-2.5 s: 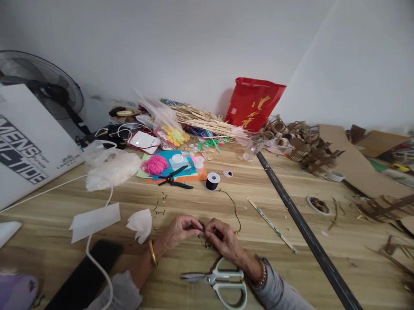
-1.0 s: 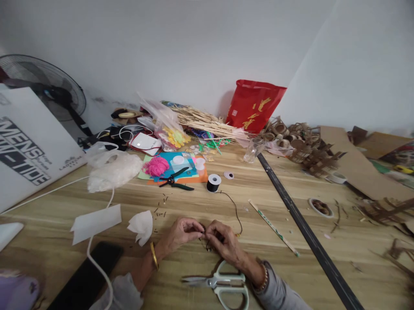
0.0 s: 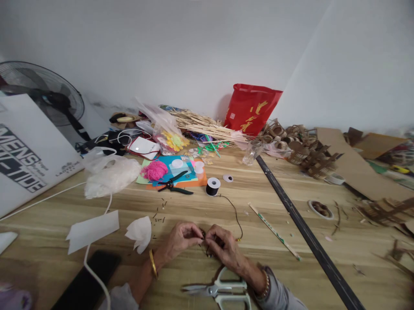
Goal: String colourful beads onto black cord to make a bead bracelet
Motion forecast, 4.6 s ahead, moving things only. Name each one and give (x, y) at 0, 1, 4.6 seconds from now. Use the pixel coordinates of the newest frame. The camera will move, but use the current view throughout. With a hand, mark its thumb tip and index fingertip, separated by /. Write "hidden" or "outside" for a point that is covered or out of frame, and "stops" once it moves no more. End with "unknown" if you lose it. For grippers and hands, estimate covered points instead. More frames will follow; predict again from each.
right hand: (206, 239)/(207, 245) (201, 248)/(207, 248) (206, 239)/(206, 244)

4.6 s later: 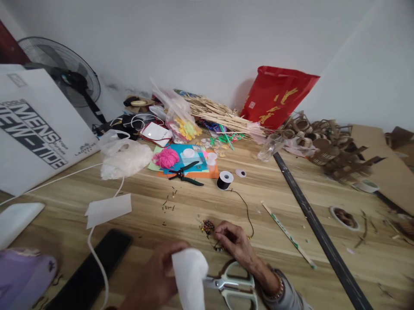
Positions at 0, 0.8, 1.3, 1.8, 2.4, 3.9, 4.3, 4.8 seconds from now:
black cord with strung beads: (252, 232) (253, 233) (253, 234) (254, 233) (253, 234) (250, 218) (253, 230) (254, 231)
right hand: (216, 234)/(215, 238) (216, 234)/(217, 238) (216, 232)/(216, 236) (218, 230)/(217, 233) (216, 235)/(219, 232) (230, 227)/(229, 228) (220, 230)/(221, 231) (220, 230)/(221, 233)

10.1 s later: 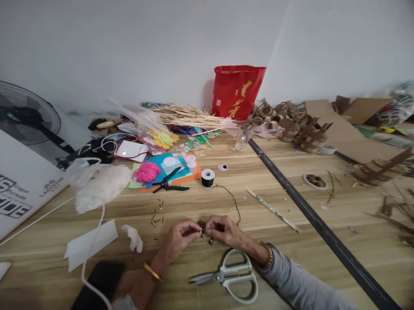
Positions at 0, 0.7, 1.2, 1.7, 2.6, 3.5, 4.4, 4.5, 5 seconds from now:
left hand: (202, 235)/(201, 233) (203, 234)/(202, 233) (202, 235)/(201, 233) (202, 235)/(201, 233) (201, 231)/(200, 234) (199, 230)/(199, 232) (193, 234)/(195, 237) (194, 234)/(196, 237) (202, 235)/(202, 229)
right hand: (204, 232)/(208, 235) (204, 232)/(207, 235) (204, 232)/(207, 235) (204, 233)/(206, 236) (205, 237)/(209, 239) (204, 232)/(207, 234) (209, 222)/(212, 225) (209, 222)/(212, 225) (206, 228)/(209, 232)

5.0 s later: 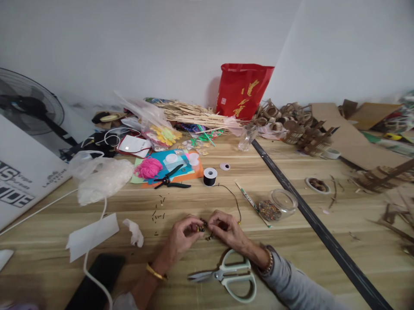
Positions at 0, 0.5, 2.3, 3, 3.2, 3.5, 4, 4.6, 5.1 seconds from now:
clear plastic jar of beads: (276, 207) (276, 207) (162, 218) (164, 217) (164, 217) (164, 217) (164, 217) (164, 217) (168, 215)
left hand: (202, 233)/(203, 227) (211, 239)/(206, 240) (210, 258)/(216, 261) (206, 237)/(205, 241) (206, 236)/(205, 241) (208, 235)/(206, 240) (209, 241)/(210, 244) (203, 241)/(207, 243) (179, 222)/(157, 202)
right hand: (208, 226)/(210, 230) (207, 234)/(206, 237) (153, 239)/(156, 198) (207, 241)/(199, 232) (204, 240)/(200, 231) (205, 240)/(202, 230) (202, 238)/(206, 229) (209, 240)/(211, 238) (211, 237)/(214, 239)

